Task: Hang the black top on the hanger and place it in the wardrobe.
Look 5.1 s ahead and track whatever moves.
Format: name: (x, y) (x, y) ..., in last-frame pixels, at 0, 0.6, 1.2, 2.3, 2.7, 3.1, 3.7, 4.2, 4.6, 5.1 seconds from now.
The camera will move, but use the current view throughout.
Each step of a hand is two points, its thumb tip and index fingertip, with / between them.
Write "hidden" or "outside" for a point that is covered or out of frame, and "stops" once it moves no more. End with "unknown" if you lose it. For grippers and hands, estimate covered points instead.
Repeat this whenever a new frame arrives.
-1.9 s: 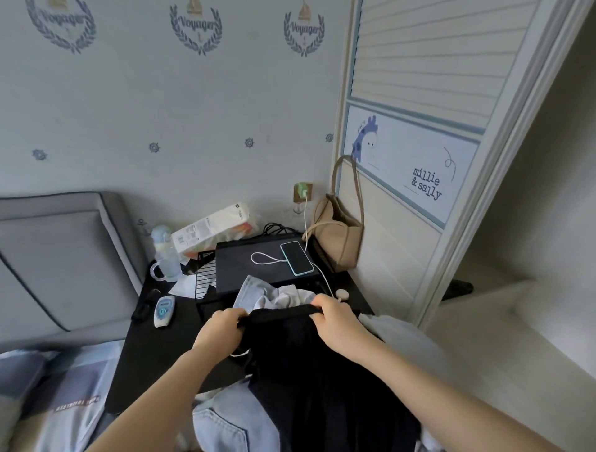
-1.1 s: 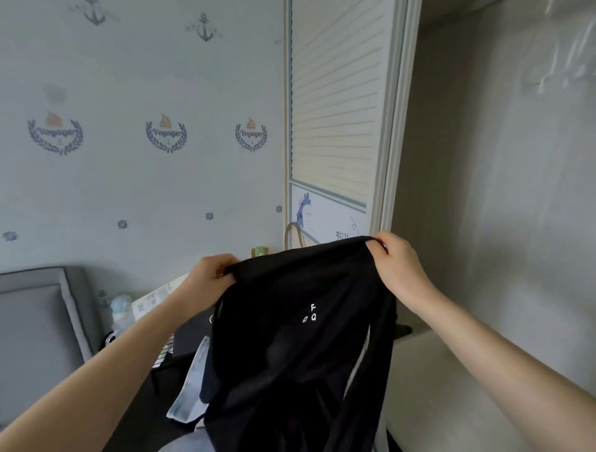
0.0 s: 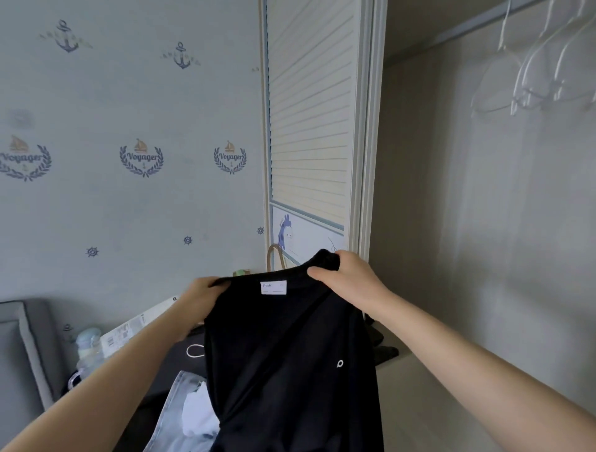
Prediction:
black long-sleeved top: (293, 359) (358, 237) (513, 268) (532, 246) (534, 249) (535, 229) (521, 229) (487, 275) (464, 332) (415, 376)
white wire hanger: hidden hidden outside outside outside outside outside outside outside (581, 293)
left hand: (229, 285)/(239, 288) (314, 57)/(326, 61) (455, 177)/(432, 186) (530, 106)/(525, 112) (553, 128)/(552, 142) (572, 136)/(561, 154) (569, 139)/(544, 153) (536, 180)/(511, 193) (505, 214)/(470, 220) (443, 245)/(428, 265)
right hand: (308, 268)/(319, 273) (466, 79)/(461, 90) outside outside outside outside outside outside outside outside

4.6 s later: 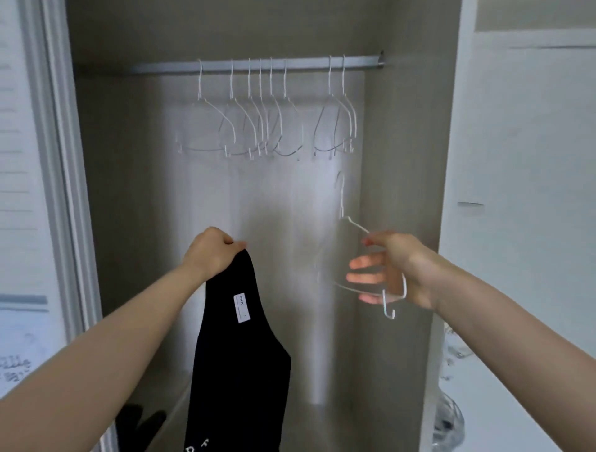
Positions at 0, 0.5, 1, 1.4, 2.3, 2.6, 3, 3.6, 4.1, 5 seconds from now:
black long-sleeved top: (238, 363) (210, 451) (197, 451) (210, 408) (155, 386) (176, 390) (214, 386) (227, 352) (263, 320) (398, 289)
white wire hanger: (354, 253) (314, 298) (265, 315) (255, 295) (213, 241) (185, 246) (222, 237) (236, 205) (266, 174) (379, 88)
left hand: (242, 242)/(219, 253) (200, 284)/(190, 311) (197, 281)/(169, 305) (235, 217)/(244, 240) (176, 176)/(159, 213) (163, 222)/(145, 249) (183, 236)/(172, 259) (159, 205)/(132, 239) (203, 207)/(204, 210) (437, 230)/(396, 146)
right hand: (369, 241)/(359, 245) (410, 282)/(404, 296) (332, 305)/(328, 316) (306, 305)/(300, 323) (286, 376)/(288, 376) (294, 309)/(303, 320) (300, 248)/(311, 265) (320, 236)/(333, 264) (354, 200)/(332, 216) (414, 94)/(409, 109)

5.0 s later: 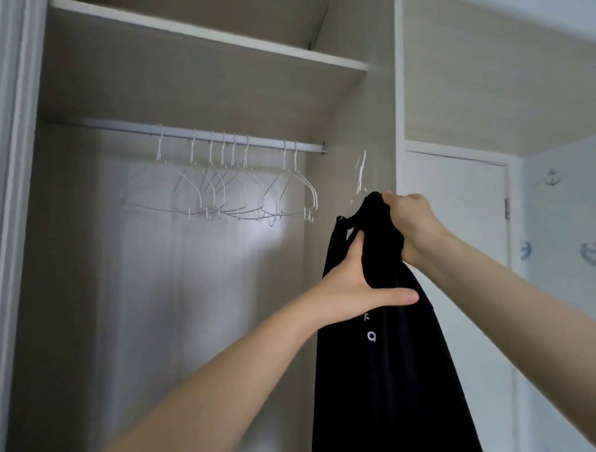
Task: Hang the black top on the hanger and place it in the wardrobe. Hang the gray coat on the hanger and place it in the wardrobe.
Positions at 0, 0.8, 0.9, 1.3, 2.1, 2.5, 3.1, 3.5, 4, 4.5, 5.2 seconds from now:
black long-sleeved top: (386, 345) (315, 259) (315, 256) (320, 257) (348, 327) stops
white wire hanger: (359, 189) (323, 152) (319, 156) (313, 173) (319, 181) hidden hidden hidden hidden hidden hidden
left hand: (418, 297)/(368, 229) (310, 248)/(313, 247) (311, 248)/(315, 246) (318, 264)/(321, 259) (280, 338)/(289, 330) outside unknown
right hand: (383, 197)/(377, 204) (339, 159)/(337, 166) (338, 162)/(333, 169) (330, 179)/(331, 184) (320, 273)/(322, 256) outside/(231, 425) unknown

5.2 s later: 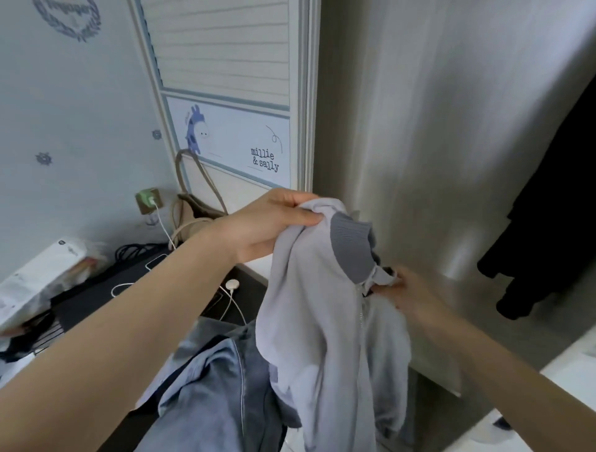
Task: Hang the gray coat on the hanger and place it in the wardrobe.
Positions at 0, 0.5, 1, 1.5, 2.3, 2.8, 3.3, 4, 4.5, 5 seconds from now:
gray coat with ribbed collar: (331, 331) (323, 330) (425, 318) (410, 370) (387, 352) (418, 368) (444, 376) (414, 226) (402, 126) (403, 109)
left hand: (318, 223)/(335, 217) (257, 272)/(263, 257) (388, 268)/(384, 275) (443, 210)/(451, 218) (346, 236)/(356, 239) (380, 264)/(374, 266) (422, 285)/(416, 283) (457, 51)/(454, 72) outside outside
right hand: (368, 286)/(373, 282) (379, 231)/(383, 229) (563, 193)/(589, 184) (464, 292)/(484, 271) (533, 239)/(497, 237) (581, 294)/(572, 266) (568, 302)/(580, 290) outside/(590, 122) outside outside

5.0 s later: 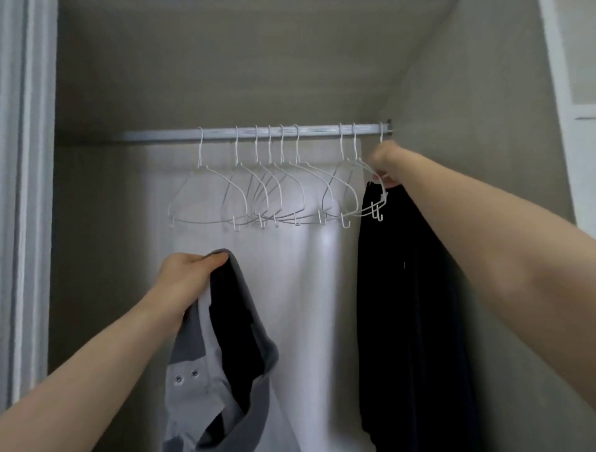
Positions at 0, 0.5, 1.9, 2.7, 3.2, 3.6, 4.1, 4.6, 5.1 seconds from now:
gray coat with ribbed collar: (219, 377) (212, 386) outside hidden outside outside hidden outside outside
white wire hanger: (361, 186) (371, 165) outside hidden outside outside outside outside outside
left hand: (230, 251)/(220, 274) (231, 275)/(231, 298) outside outside (396, 432)/outside outside outside outside outside
right hand: (375, 166)/(374, 172) (383, 148)/(375, 149) outside unknown

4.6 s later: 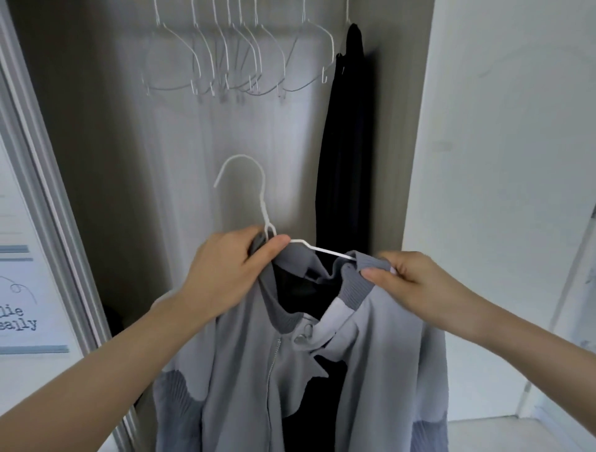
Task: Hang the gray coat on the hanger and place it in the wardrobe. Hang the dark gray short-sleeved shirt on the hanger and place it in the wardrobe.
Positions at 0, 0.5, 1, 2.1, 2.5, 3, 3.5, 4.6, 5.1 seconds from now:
gray coat with ribbed collar: (307, 359) (312, 342) (313, 319) (307, 186) (298, 157) (311, 135) (312, 152) (314, 180) hidden
white wire hanger: (284, 242) (285, 237) (297, 214) outside outside outside (310, 12) hidden hidden
left hand: (284, 236)/(246, 259) (228, 267)/(241, 267) (258, 221)/(221, 238) (352, 170)/(317, 104) (298, 139)/(290, 129) (309, 119)/(311, 106) (309, 146)/(308, 136) (236, 294)/(242, 285) unknown
right hand: (363, 270)/(394, 288) (384, 249)/(398, 277) (384, 251)/(404, 287) (316, 14)/(309, 22) outside/(303, 3) (311, 2)/(311, 11) (321, 34)/(321, 37) (240, 270)/(242, 241) outside

